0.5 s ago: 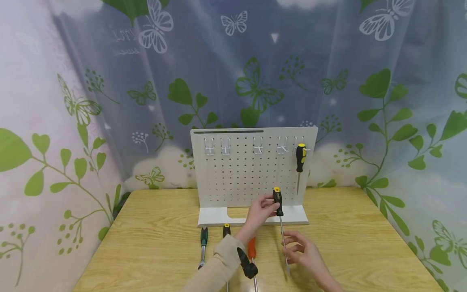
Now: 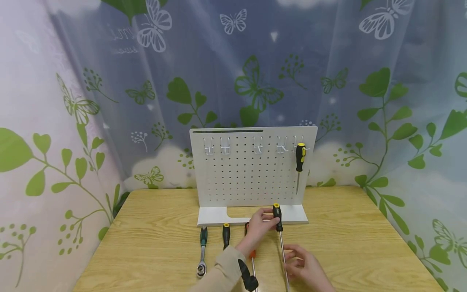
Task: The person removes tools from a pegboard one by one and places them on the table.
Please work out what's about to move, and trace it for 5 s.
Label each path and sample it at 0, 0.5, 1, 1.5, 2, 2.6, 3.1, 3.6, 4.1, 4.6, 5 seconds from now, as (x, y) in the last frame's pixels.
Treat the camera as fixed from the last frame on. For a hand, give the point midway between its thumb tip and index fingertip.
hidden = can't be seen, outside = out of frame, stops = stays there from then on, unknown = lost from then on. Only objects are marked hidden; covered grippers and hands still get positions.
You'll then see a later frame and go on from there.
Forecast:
long black and yellow screwdriver: (279, 229) (281, 242) (280, 247) stops
left hand: (275, 211) (275, 224) (275, 229) (273, 228) (271, 225) (269, 204) (272, 181) (278, 162) (289, 158) (293, 157) (297, 158)
right hand: (280, 252) (283, 265) (284, 269) (283, 268) (282, 263) (289, 225) (296, 192) (298, 180) (296, 179) (294, 181) (297, 183)

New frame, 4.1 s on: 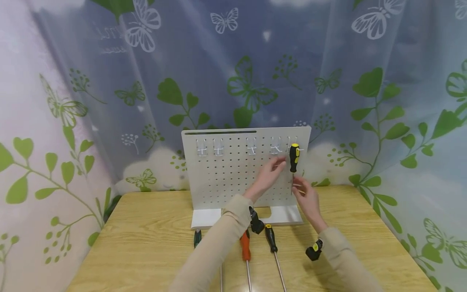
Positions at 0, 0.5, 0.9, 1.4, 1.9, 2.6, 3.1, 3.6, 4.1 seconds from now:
shorter black screwdriver with yellow patches: (293, 170) (294, 171) (297, 172) (301, 174) (304, 175) (308, 184) (305, 205) (303, 230) (304, 247)
left hand: (283, 159) (287, 158) (291, 159) (293, 160) (295, 161) (299, 169) (299, 186) (295, 211) (294, 225)
right hand: (291, 180) (289, 181) (292, 184) (296, 188) (298, 190) (302, 197) (302, 219) (302, 245) (306, 262)

